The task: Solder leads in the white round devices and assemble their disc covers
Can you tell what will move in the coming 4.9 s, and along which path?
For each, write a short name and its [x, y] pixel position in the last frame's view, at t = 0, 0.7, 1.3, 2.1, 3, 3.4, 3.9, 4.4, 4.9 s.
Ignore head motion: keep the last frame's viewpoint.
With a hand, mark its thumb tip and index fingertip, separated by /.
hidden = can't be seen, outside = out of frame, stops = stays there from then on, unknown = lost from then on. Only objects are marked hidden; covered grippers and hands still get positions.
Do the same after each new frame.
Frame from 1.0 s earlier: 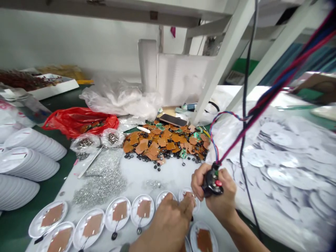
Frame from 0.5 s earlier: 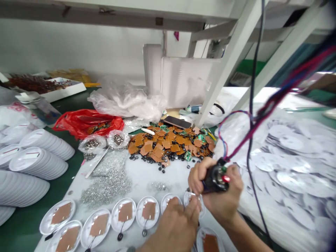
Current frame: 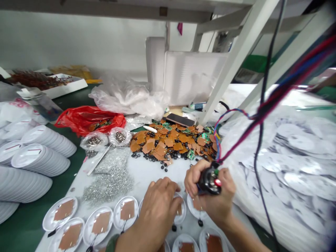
black corded electric screwdriver: [208, 182] [249, 196] [242, 200] [229, 199] [223, 178] [200, 176] [215, 188] [242, 198] [242, 204]
left hand: [177, 197]/[179, 196] [194, 211]/[192, 213] [200, 212]/[202, 209] [200, 214]/[200, 210] [201, 228]/[195, 209] [167, 202]/[174, 204] [182, 195]/[183, 198] [184, 197]/[192, 198] [184, 206]/[188, 211]
right hand: [222, 166]/[197, 182] [282, 169]/[240, 203] [254, 183]/[225, 202] [240, 184]/[217, 203] [250, 160]/[214, 178] [212, 158]/[192, 176] [239, 168]/[202, 187] [298, 183]/[232, 199] [287, 181]/[228, 206]

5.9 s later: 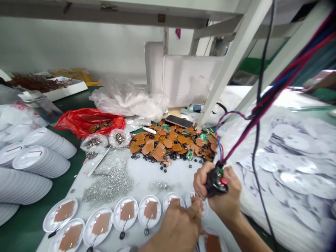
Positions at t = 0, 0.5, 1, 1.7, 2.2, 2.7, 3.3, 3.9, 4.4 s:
black corded electric screwdriver: [215, 182] [205, 180] [213, 191] [209, 191] [197, 190] [204, 178] [207, 191] [216, 197] [220, 197]
left hand: [200, 227]/[203, 212] [201, 229]/[201, 218] [178, 200]/[181, 201] [179, 208]/[180, 211] [177, 214]/[179, 213] [174, 220]/[179, 214] [174, 199]/[176, 203] [173, 203]/[176, 208] [175, 207]/[178, 209]
right hand: [224, 164]/[204, 184] [221, 165]/[197, 183] [249, 175]/[204, 194] [225, 168]/[198, 194] [202, 173]/[184, 194] [224, 163]/[195, 181] [238, 174]/[199, 193] [255, 179]/[207, 199] [260, 175]/[213, 202]

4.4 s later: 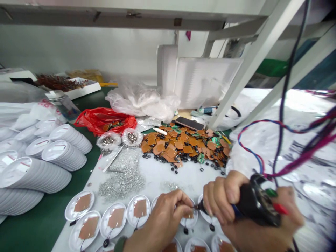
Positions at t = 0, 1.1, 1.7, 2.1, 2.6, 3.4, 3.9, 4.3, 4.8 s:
black corded electric screwdriver: [248, 202] [224, 204] [244, 209] [213, 183] [221, 188] [227, 190] [206, 193] [219, 198] [239, 205]
left hand: [188, 209]/[192, 211] [190, 219]/[192, 218] [189, 216]/[189, 218] [187, 217]/[185, 224] [184, 200]/[185, 199] [186, 199]/[186, 207] [192, 227]/[189, 220] [191, 219]/[184, 221] [191, 217]/[188, 219]
right hand: [295, 183]/[241, 207] [237, 187]/[212, 208] [270, 191]/[226, 210] [228, 167]/[202, 182] [244, 166]/[211, 189] [259, 165]/[220, 191] [218, 175]/[195, 195] [233, 177]/[207, 201] [269, 181]/[226, 209]

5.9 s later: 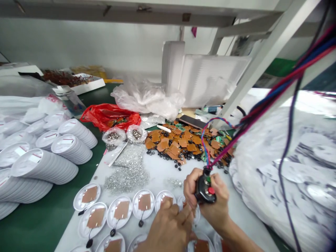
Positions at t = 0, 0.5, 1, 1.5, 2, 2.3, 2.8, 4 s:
black corded electric screwdriver: [204, 189] [211, 190] [235, 200] [209, 195] [185, 188] [185, 187] [204, 197] [185, 189]
left hand: [198, 226]/[192, 212] [201, 232]/[193, 213] [187, 211]/[188, 212] [178, 213]/[172, 216] [167, 212]/[171, 210] [168, 211]/[171, 210] [173, 210]/[170, 211] [169, 211]/[171, 209]
right hand: [213, 174]/[193, 193] [222, 172]/[201, 191] [270, 174]/[226, 203] [238, 169]/[202, 203] [197, 170]/[175, 189] [199, 170]/[175, 192] [231, 173]/[194, 201] [196, 172]/[174, 193]

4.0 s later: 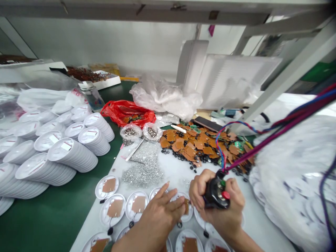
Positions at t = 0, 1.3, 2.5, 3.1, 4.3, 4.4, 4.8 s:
black corded electric screwdriver: [216, 193] [223, 183] [240, 191] [245, 198] [213, 204] [211, 204] [234, 181]
left hand: [186, 212]/[186, 210] [185, 200]/[186, 200] [185, 204]/[186, 209] [188, 210]/[188, 213] [184, 213]/[187, 212] stops
right hand: [230, 177]/[202, 195] [239, 167]/[208, 185] [281, 168]/[232, 195] [280, 173]/[235, 200] [224, 186]/[198, 207] [224, 190]/[197, 211] [263, 164]/[225, 184]

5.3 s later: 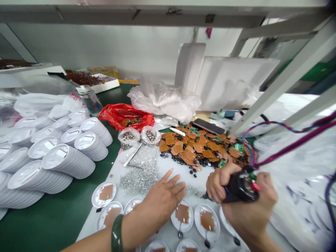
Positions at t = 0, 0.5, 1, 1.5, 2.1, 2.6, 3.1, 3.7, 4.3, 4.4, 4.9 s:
black corded electric screwdriver: [239, 187] [208, 183] [220, 183] [229, 184] [226, 191] [238, 190] [229, 193] [202, 195] [210, 201] [219, 192] [229, 205]
left hand: [179, 199]/[186, 193] [167, 196]/[179, 197] [186, 199]/[189, 199] [186, 190]/[185, 192] [182, 207]/[181, 209] [185, 210]/[184, 211] [189, 213]/[185, 216] [185, 220]/[184, 221] [183, 221]/[185, 220] [183, 221]/[184, 221] [188, 215]/[187, 212]
right hand: [263, 168]/[227, 186] [219, 166]/[198, 183] [241, 166]/[209, 185] [257, 165]/[218, 182] [256, 167]/[216, 192] [266, 164]/[232, 189] [258, 167]/[223, 196] [214, 177]/[190, 195] [226, 181]/[196, 202] [235, 177]/[203, 196] [257, 185]/[216, 207]

